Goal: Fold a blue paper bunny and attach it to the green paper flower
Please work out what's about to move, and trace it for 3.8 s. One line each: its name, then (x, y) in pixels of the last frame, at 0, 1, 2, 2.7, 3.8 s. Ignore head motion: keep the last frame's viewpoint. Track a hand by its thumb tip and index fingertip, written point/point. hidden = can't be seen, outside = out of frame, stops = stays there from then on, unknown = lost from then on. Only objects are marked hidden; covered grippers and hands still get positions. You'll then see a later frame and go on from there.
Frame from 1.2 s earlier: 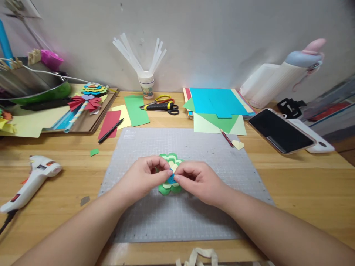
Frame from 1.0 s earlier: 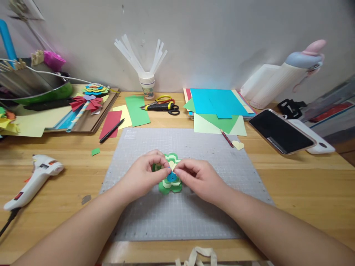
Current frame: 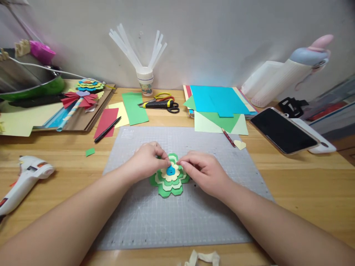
left hand: (171, 163)/(169, 166) (171, 163)/(169, 166) (166, 157)/(166, 158) stops
right hand: (181, 164)/(178, 171) (178, 181)/(172, 176) (177, 181)/(170, 176) (178, 180)/(170, 175) (189, 181)/(172, 180)

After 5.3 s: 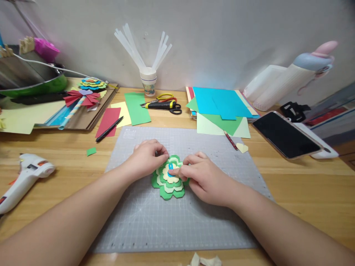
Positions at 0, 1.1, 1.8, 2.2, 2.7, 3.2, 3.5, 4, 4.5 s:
blue paper bunny: (171, 170) (172, 171) (166, 180) (167, 182) (173, 178) (176, 178) (175, 178) (179, 161) (175, 159)
green layered paper flower: (171, 177) (171, 177) (166, 186) (167, 189) (171, 182) (174, 180) (174, 181) (178, 165) (174, 163)
left hand: (169, 155)/(167, 159) (163, 168)/(156, 161) (165, 169)/(166, 160) (162, 165)/(156, 167) (165, 150)/(162, 155) (170, 156)/(162, 160) (172, 159)/(163, 162) (173, 153)/(172, 149) (179, 160)/(178, 159)
right hand: (190, 179)/(172, 178) (190, 165)/(186, 158) (185, 169)/(183, 164) (183, 171)/(181, 165) (181, 173)/(180, 156) (181, 172)/(182, 155) (181, 173)/(182, 155) (184, 168)/(179, 157) (180, 172)/(175, 166)

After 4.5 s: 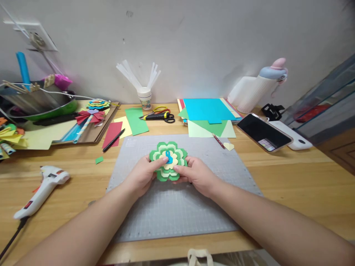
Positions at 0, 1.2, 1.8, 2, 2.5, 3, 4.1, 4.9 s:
blue paper bunny: (169, 158) (172, 159) (172, 156) (173, 156) (175, 155) (174, 159) (172, 162) (168, 156)
green layered paper flower: (168, 161) (171, 162) (172, 159) (172, 159) (176, 156) (175, 159) (173, 161) (166, 159)
left hand: (171, 158)/(172, 158) (171, 157)/(174, 158) (171, 158)/(169, 154) (171, 157)/(168, 153) (164, 157)/(160, 153) (168, 162)/(169, 161) (167, 163)/(166, 166) (169, 156)/(166, 153)
right hand: (172, 167)/(170, 164) (174, 161)/(171, 160) (174, 163)/(170, 159) (174, 165)/(170, 160) (177, 159)/(174, 155) (175, 164)/(174, 155) (173, 168)/(173, 159) (181, 157)/(188, 150)

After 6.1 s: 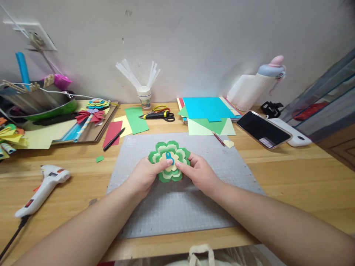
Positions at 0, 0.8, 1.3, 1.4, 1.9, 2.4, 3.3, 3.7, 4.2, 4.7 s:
blue paper bunny: (170, 158) (172, 159) (170, 166) (171, 166) (172, 168) (173, 170) (172, 153) (170, 151) (169, 151) (174, 150)
green layered paper flower: (169, 161) (171, 163) (171, 168) (171, 167) (172, 169) (173, 170) (171, 157) (169, 154) (169, 154) (173, 152)
left hand: (175, 160)/(177, 157) (173, 156)/(176, 157) (175, 160)/(172, 160) (175, 160)/(172, 160) (177, 162)/(174, 162) (178, 164)/(176, 162) (166, 150)/(166, 148) (166, 150)/(163, 147) (170, 154)/(168, 150) (152, 144)/(153, 146)
right hand: (174, 163)/(172, 162) (175, 160)/(173, 163) (172, 167)/(170, 167) (172, 167)/(171, 167) (172, 171)/(169, 168) (171, 172)/(170, 169) (180, 150)/(174, 154) (177, 155)/(174, 155) stops

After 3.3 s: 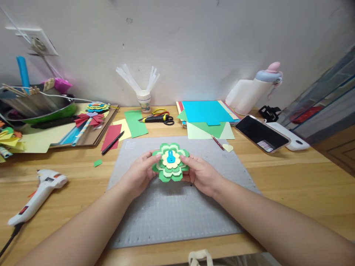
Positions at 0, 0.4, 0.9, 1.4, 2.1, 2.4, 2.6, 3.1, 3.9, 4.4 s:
left hand: (165, 155)/(165, 152) (165, 155)/(162, 151) (169, 159)/(167, 154) (151, 149)/(152, 150) (161, 152)/(158, 157) (161, 154)/(160, 163) (168, 156)/(169, 160) (149, 150)/(150, 152) (163, 161)/(163, 158) (163, 162)/(164, 160)
right hand: (179, 155)/(174, 159) (177, 160)/(173, 160) (176, 161)/(173, 158) (177, 160)/(173, 158) (178, 159)/(173, 157) (178, 157)/(173, 158) (176, 160)/(173, 157) (178, 158)/(174, 159) stops

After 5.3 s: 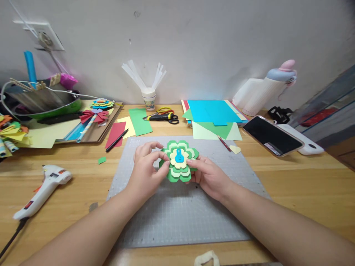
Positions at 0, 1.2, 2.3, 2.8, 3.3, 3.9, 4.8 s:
blue paper bunny: (179, 156) (184, 151) (185, 149) (177, 159) (173, 159) (177, 151) (164, 141)
green layered paper flower: (179, 160) (184, 152) (185, 151) (176, 161) (172, 161) (177, 156) (164, 144)
left hand: (167, 162)/(169, 164) (165, 155)/(167, 151) (113, 141)/(107, 145) (182, 163)/(178, 158) (177, 161)/(175, 161) (153, 143)/(148, 140) (151, 147)/(147, 142)
right hand: (185, 159)/(179, 159) (190, 155)/(184, 152) (190, 151)/(187, 152) (184, 160)/(178, 160) (180, 164)/(177, 159) (181, 153)/(178, 156) (219, 141)/(215, 141)

